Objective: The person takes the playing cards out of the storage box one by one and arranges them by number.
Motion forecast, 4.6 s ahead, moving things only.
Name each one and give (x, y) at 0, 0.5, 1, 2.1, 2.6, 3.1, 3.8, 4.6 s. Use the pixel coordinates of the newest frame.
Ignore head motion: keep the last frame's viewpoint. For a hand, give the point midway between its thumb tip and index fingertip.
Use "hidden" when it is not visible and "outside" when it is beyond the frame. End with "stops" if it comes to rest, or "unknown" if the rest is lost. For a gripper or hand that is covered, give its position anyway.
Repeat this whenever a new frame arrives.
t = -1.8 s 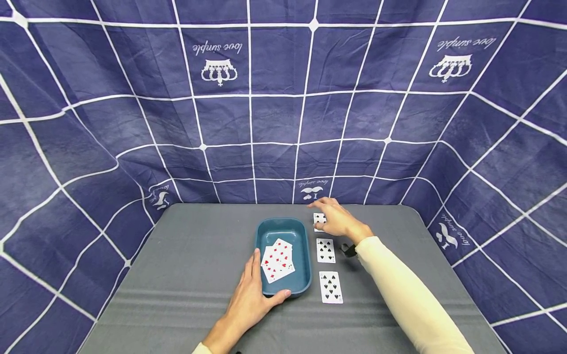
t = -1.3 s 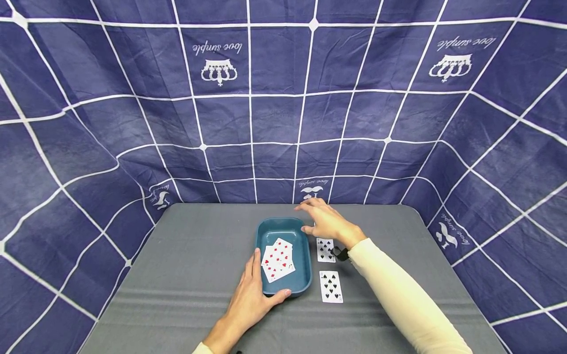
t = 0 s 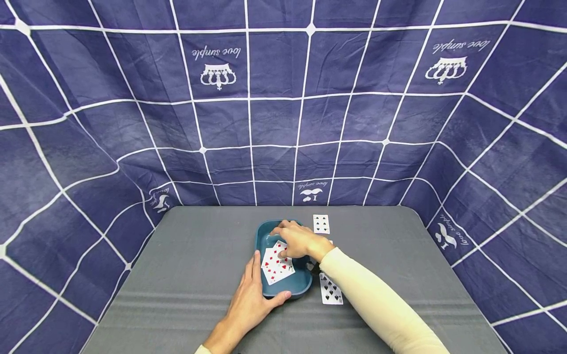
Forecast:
six of diamonds playing card: (276, 261) (276, 261) (274, 260) (274, 256) (275, 253) (278, 250) (286, 241) (296, 231)
right hand: (270, 249) (267, 256) (268, 260) (267, 259) (267, 255) (271, 253) (280, 246) (290, 236)

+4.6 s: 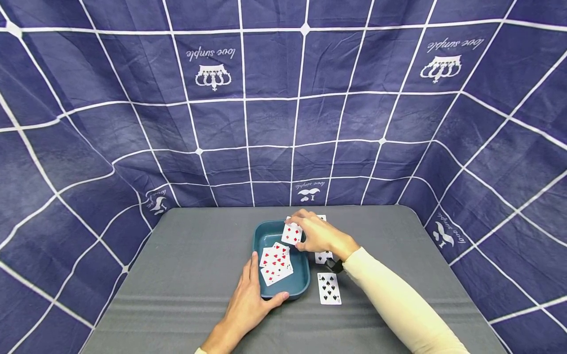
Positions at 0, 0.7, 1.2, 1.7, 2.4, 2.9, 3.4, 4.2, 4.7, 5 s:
six of diamonds playing card: (293, 231) (303, 226) (312, 222) (325, 221) (336, 220) (340, 221) stops
right hand: (287, 237) (300, 231) (310, 228) (323, 225) (335, 225) (341, 227) stops

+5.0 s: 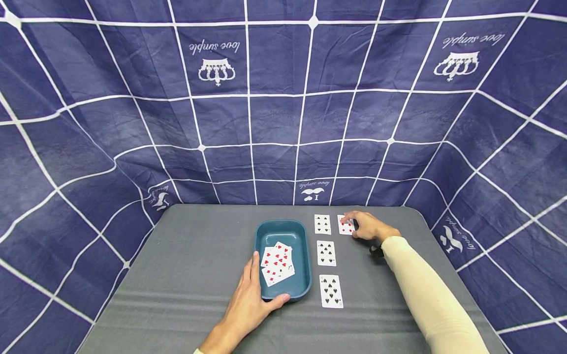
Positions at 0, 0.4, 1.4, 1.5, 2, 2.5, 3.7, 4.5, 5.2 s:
right hand: (348, 230) (346, 230) (333, 223) (330, 223) (313, 229) (289, 238) (267, 267) (265, 266) (263, 260)

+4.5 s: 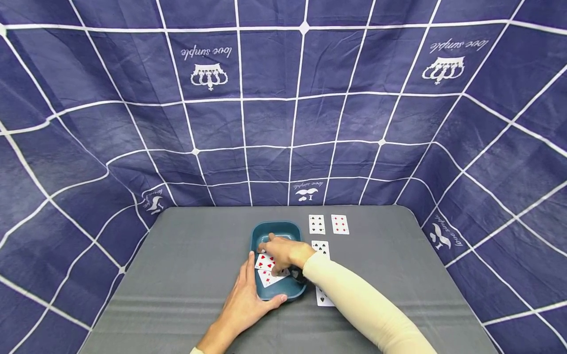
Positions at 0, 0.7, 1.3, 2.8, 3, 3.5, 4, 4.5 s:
eight of hearts playing card: (268, 263) (269, 256) (271, 249) (281, 243) (284, 242) (292, 240) (304, 240) (317, 242)
right hand: (260, 267) (259, 262) (260, 253) (272, 250) (274, 248) (281, 245) (293, 245) (306, 245)

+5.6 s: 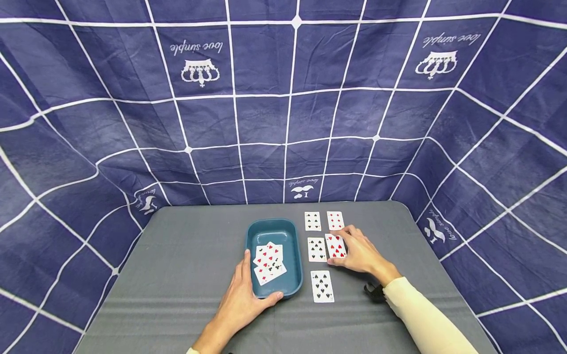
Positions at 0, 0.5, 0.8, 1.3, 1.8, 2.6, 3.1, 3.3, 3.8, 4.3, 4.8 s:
right hand: (327, 249) (333, 251) (335, 252) (335, 252) (335, 252) (332, 249) (315, 245) (304, 243) (279, 245) (257, 256) (255, 260)

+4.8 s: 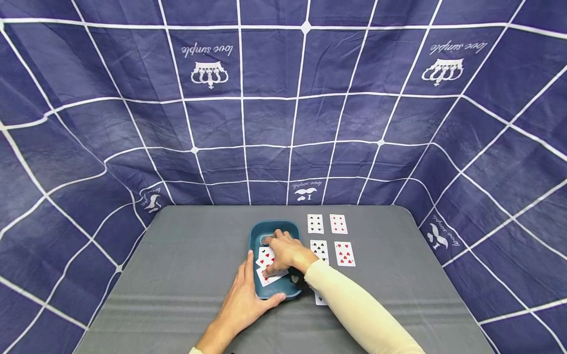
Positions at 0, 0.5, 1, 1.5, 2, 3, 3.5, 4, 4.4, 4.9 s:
six of hearts playing card: (267, 257) (266, 257) (265, 254) (268, 249) (273, 243) (293, 232) (307, 230) (321, 226) (333, 224) (345, 223)
right hand: (258, 261) (260, 262) (259, 258) (260, 252) (263, 247) (283, 239) (298, 234) (314, 228) (326, 227) (340, 225)

